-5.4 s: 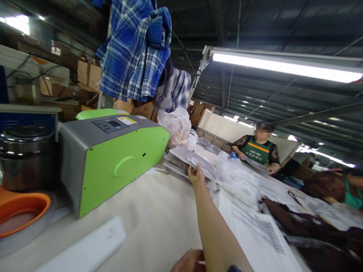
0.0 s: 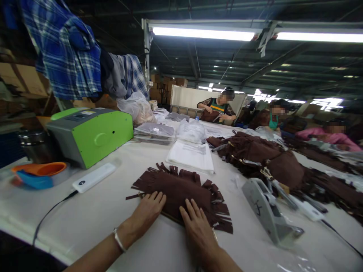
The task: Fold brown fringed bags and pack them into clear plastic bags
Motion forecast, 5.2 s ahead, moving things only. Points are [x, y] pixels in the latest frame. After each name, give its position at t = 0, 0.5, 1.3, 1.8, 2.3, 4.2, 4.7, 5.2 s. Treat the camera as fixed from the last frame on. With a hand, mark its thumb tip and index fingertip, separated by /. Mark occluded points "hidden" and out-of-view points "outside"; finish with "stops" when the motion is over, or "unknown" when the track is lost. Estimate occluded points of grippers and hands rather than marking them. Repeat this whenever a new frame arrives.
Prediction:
brown fringed bag: [179, 193] [189, 195] [184, 199] [182, 190] [182, 185] [185, 156] [184, 201] [179, 206]
left hand: [156, 204]/[165, 197] [168, 173]/[174, 173] [168, 231]/[177, 207] [169, 194]/[174, 194] [168, 184]/[172, 185] [154, 151]/[161, 152] [142, 215]/[155, 210] [144, 205]/[149, 193]
right hand: [187, 228]/[179, 209] [190, 210]/[190, 189] [194, 234]/[186, 217] [187, 199]/[184, 195] [192, 191]/[188, 190] [217, 161]/[211, 161] [217, 229]/[202, 215] [165, 200]/[164, 182]

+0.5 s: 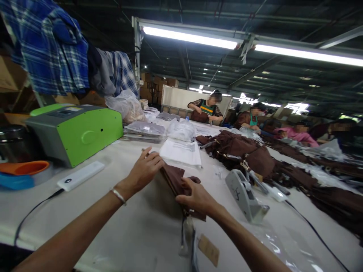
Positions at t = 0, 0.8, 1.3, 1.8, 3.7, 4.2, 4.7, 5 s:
brown fringed bag: [177, 185] [173, 191] [172, 182] [171, 178] [174, 151] [173, 193] [168, 196] [171, 197]
left hand: [159, 166]/[164, 167] [158, 220]/[166, 198] [160, 186]/[164, 186] [158, 178]/[162, 178] [145, 147]/[151, 147] [132, 208]/[146, 203] [135, 198]/[139, 188] [121, 203]/[120, 206]
right hand: [178, 197]/[179, 180] [182, 218]/[175, 205] [176, 190]/[174, 187] [181, 182]/[177, 182] [202, 155]/[198, 155] [203, 215]/[190, 204] [155, 192]/[154, 175] [151, 196]/[151, 184]

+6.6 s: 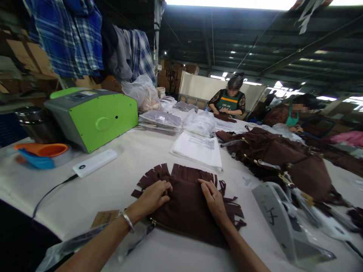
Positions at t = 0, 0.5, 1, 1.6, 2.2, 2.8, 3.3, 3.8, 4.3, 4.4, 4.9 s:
brown fringed bag: [185, 202] [186, 206] [189, 212] [189, 202] [187, 201] [194, 206] [192, 202] [194, 201] [191, 203] [190, 202] [194, 203]
left hand: [164, 197]/[170, 194] [156, 198]/[165, 188] [156, 200]/[166, 192] [152, 172]/[148, 168] [135, 199]/[132, 195] [173, 203]/[174, 196] [139, 212]/[141, 208] [146, 200]/[147, 202] [154, 203]/[155, 205] [145, 209]/[146, 206] [163, 210]/[164, 212]
right hand: [203, 185]/[199, 181] [162, 200]/[167, 198] [165, 203]/[167, 185] [161, 200]/[163, 183] [145, 186]/[140, 173] [175, 182]/[170, 184] [163, 192]/[161, 197] [164, 209]/[160, 202] [183, 191]/[178, 191] [178, 196]/[174, 198] [172, 208]/[173, 213]

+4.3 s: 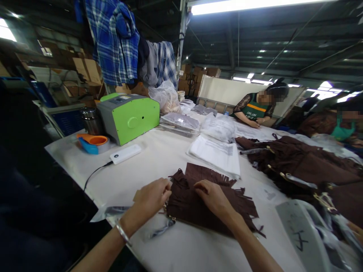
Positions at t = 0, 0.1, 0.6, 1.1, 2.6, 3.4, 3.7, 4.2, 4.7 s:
brown fringed bag: [205, 202] [205, 201] [209, 203] [205, 200] [208, 203] [194, 203] stops
left hand: [172, 194]/[173, 196] [164, 198]/[165, 196] [179, 203]/[180, 205] [166, 192]/[168, 192] [191, 194]/[188, 179] [160, 200]/[167, 198] [162, 196]/[168, 198] [180, 192]/[184, 187] [188, 207]/[186, 184]
right hand: [198, 190]/[193, 189] [193, 193]/[189, 194] [187, 204]/[188, 208] [174, 181]/[173, 170] [221, 198]/[221, 188] [190, 215]/[188, 207] [182, 220]/[180, 214] [198, 216]/[196, 210] [204, 220]/[205, 197]

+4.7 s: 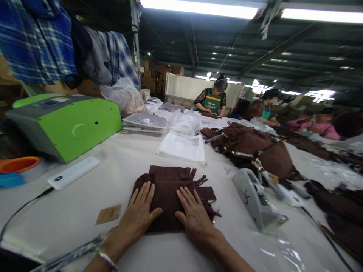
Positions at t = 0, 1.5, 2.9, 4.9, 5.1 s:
brown fringed bag: [167, 200] [165, 204] [163, 204] [163, 192] [163, 194]
left hand: [160, 208]/[156, 185] [187, 221]/[202, 211] [140, 190]/[136, 177] [146, 161]/[146, 163] [144, 181]/[145, 176]
right hand: [176, 214]/[175, 192] [211, 185]/[196, 187] [187, 226]/[194, 200] [185, 178]/[186, 174] [183, 174]/[183, 171]

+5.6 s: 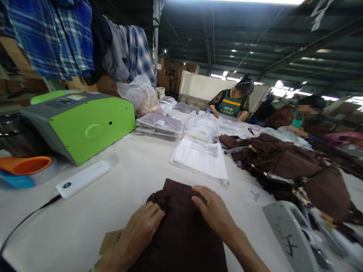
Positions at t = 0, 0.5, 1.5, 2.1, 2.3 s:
left hand: [157, 213]/[163, 216] [150, 224]/[160, 212] [163, 241]/[167, 216] [168, 236]/[169, 208] [168, 236]/[169, 208]
right hand: [194, 197]/[190, 190] [156, 246]/[155, 222] [160, 186]/[162, 185] [168, 181]/[168, 182] [172, 172]/[171, 173]

